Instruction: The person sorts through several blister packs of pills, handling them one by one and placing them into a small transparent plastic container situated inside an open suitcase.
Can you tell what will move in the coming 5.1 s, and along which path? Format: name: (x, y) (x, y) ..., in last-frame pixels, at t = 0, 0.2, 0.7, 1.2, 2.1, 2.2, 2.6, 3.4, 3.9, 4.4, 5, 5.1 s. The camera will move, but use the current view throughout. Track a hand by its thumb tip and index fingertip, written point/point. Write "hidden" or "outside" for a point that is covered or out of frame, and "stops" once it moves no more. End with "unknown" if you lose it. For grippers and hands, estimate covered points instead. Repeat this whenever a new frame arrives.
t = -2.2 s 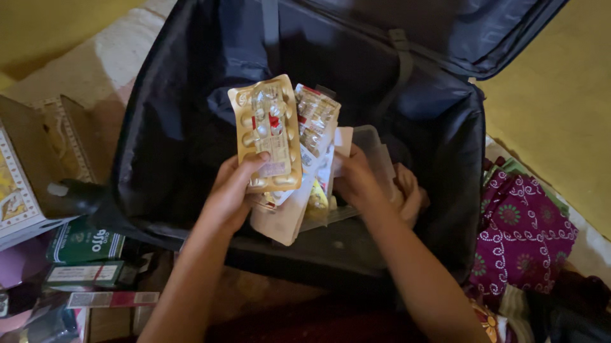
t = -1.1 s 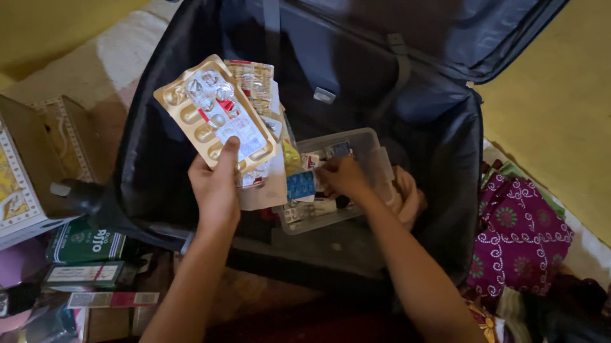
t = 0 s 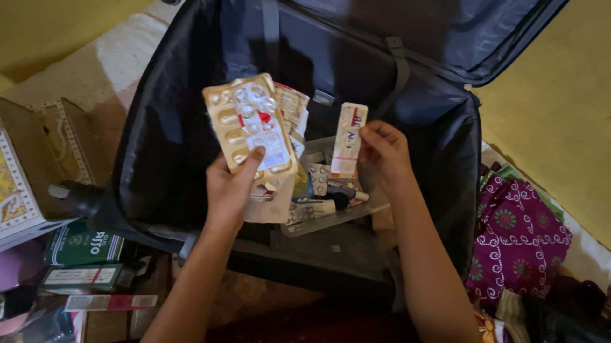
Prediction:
stack of blister packs with gold pack on top: (260, 141) (281, 160) (287, 169) (280, 159) (246, 138) (249, 140) (285, 169) (290, 170) (250, 139) (221, 128) stops
small white medicine strip with blue lettering: (348, 139) (342, 146) (315, 159) (307, 167) (322, 178) (333, 164) (331, 162) (331, 148) (276, 111) (247, 99) stops
flat white paper packet: hidden hidden hidden hidden hidden hidden hidden hidden hidden hidden (319, 197) (325, 183)
left hand: (262, 153)/(259, 144) (283, 167)/(280, 160) (292, 171)/(289, 171) (274, 157)/(280, 163) (242, 140)/(251, 141) (249, 143)/(257, 146) (290, 170)/(290, 171) (297, 175)/(297, 172) (256, 145)/(258, 140) (232, 139)/(228, 130) (234, 140)/(233, 131) (235, 140)/(233, 132)
right hand: (365, 129)/(363, 133) (357, 138)/(352, 138) (330, 150)/(330, 156) (358, 130)/(345, 142) (328, 163)/(325, 160) (339, 151)/(336, 148) (332, 156)/(331, 130) (328, 159)/(334, 131) (351, 137)/(351, 130) (315, 213)/(319, 203) (330, 203)/(326, 190) (332, 193)/(330, 178)

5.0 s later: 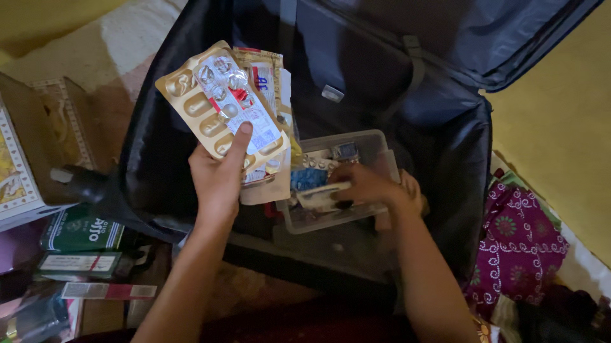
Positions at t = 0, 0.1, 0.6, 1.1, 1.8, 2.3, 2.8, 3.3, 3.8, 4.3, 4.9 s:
flat white paper packet: (323, 191) (330, 177) (332, 157) (336, 159) (337, 162) (324, 168) (327, 175) (324, 157) hidden hidden hidden
small silver blister packs: (318, 164) (318, 164) (318, 164) (318, 164) (318, 164) (318, 164) (318, 164) (318, 164) (318, 164) (314, 150) (308, 156)
right hand: (334, 199)/(330, 184) (338, 189)/(335, 173) (350, 149)/(340, 154) (349, 154)/(343, 149) (355, 144)/(346, 151) (339, 159)/(335, 155) (344, 154)/(338, 160) (341, 196)/(342, 195) (347, 195)/(335, 192) (350, 177)/(347, 169) (353, 182)/(355, 179)

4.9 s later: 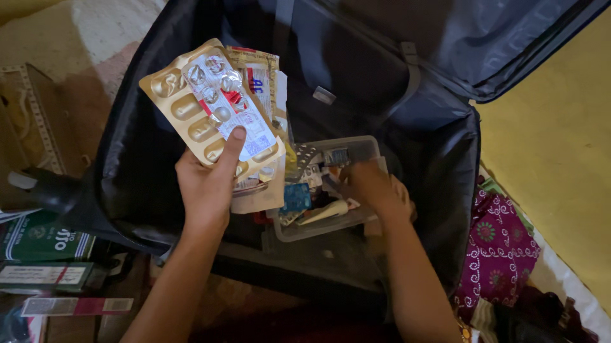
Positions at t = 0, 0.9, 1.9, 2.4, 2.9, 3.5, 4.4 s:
small silver blister packs: (305, 158) (305, 158) (305, 158) (305, 158) (305, 158) (305, 158) (311, 175)
right hand: (340, 187)/(342, 183) (336, 190)/(333, 190) (329, 177)/(326, 177) (344, 159)/(341, 154) (314, 200)/(311, 194) (326, 198)/(337, 190) (336, 187)/(338, 179)

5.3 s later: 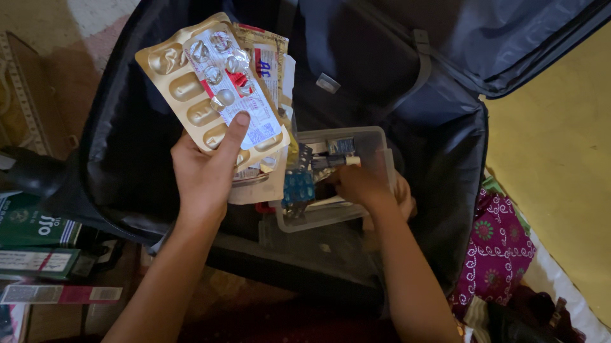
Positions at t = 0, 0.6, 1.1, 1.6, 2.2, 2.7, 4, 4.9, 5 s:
blue blister pack: (299, 186) (299, 186) (299, 186) (296, 185) (304, 172) stops
right hand: (340, 187)/(331, 184) (327, 187)/(324, 186) (319, 189)/(326, 184) (317, 196)/(320, 189) (342, 187)/(336, 179) (335, 180)/(330, 177) (326, 179)/(321, 171) (310, 182)/(311, 179) (309, 186)/(308, 183)

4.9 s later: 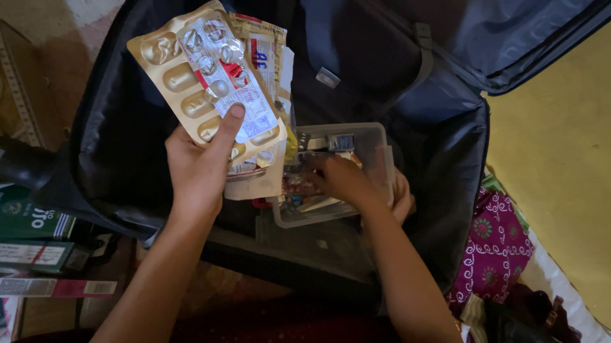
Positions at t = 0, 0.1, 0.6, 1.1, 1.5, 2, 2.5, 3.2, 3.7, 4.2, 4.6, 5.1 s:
stack of blister packs with gold pack on top: (218, 92) (219, 92) (214, 91) (217, 93) (216, 93) (214, 89) (215, 90) (230, 101) (212, 90) stops
small black tube: hidden hidden hidden hidden hidden (340, 157) (370, 141) (515, 183) hidden hidden hidden hidden
small silver blister packs: (304, 142) (304, 142) (317, 147) (321, 154) (321, 154) (321, 154) (321, 154) (321, 154) (321, 154) (321, 154) (301, 172) (304, 171)
left hand: (237, 111)/(237, 101) (237, 111)/(236, 102) (236, 111)/(233, 102) (237, 112)/(237, 102) (237, 112)/(234, 102) (235, 110)/(232, 97) (231, 112)/(223, 101) (228, 113)/(222, 100) (228, 111)/(220, 99) (227, 114)/(222, 106) (229, 113)/(226, 103) (229, 113)/(227, 103)
right hand: (309, 178)/(310, 175) (308, 181)/(307, 179) (305, 188)/(308, 184) (300, 186)/(302, 185) (309, 171)/(312, 177) (339, 132)/(339, 148) (379, 122)/(360, 121) (542, 179)/(547, 166) (543, 154)/(530, 135) (328, 157)/(333, 138) (308, 186)/(317, 159) (319, 180)/(312, 168)

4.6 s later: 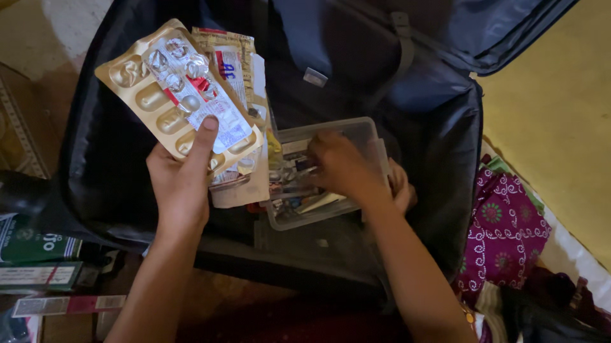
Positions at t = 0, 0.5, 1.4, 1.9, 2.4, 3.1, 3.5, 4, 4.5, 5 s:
stack of blister packs with gold pack on top: (189, 106) (188, 104) (189, 104) (190, 105) (190, 106) (193, 105) (223, 118) (244, 132) (251, 145) (253, 136)
small white medicine strip with blue lettering: (229, 72) (229, 71) (230, 71) (231, 71) (230, 72) (235, 71) (266, 87) hidden hidden hidden
small silver blister packs: (299, 171) (304, 170) (296, 168) (302, 167) (289, 172) (335, 146) (333, 130) (297, 144) (293, 148) (274, 146)
left hand: (210, 122)/(208, 112) (208, 122)/(209, 112) (210, 122)/(210, 110) (210, 122)/(210, 111) (209, 123)/(209, 111) (214, 122)/(213, 112) (240, 131)/(235, 115) (248, 133)/(254, 129) (245, 135)/(254, 134) (269, 157)/(258, 133)
right hand: (305, 185)/(311, 157) (317, 178)/(309, 167) (300, 170)/(302, 158) (308, 174)/(308, 163) (296, 181)/(293, 173) (330, 142)/(340, 119) (330, 124)/(329, 106) (285, 140)/(289, 120) (282, 142)/(288, 123) (296, 138)/(286, 127)

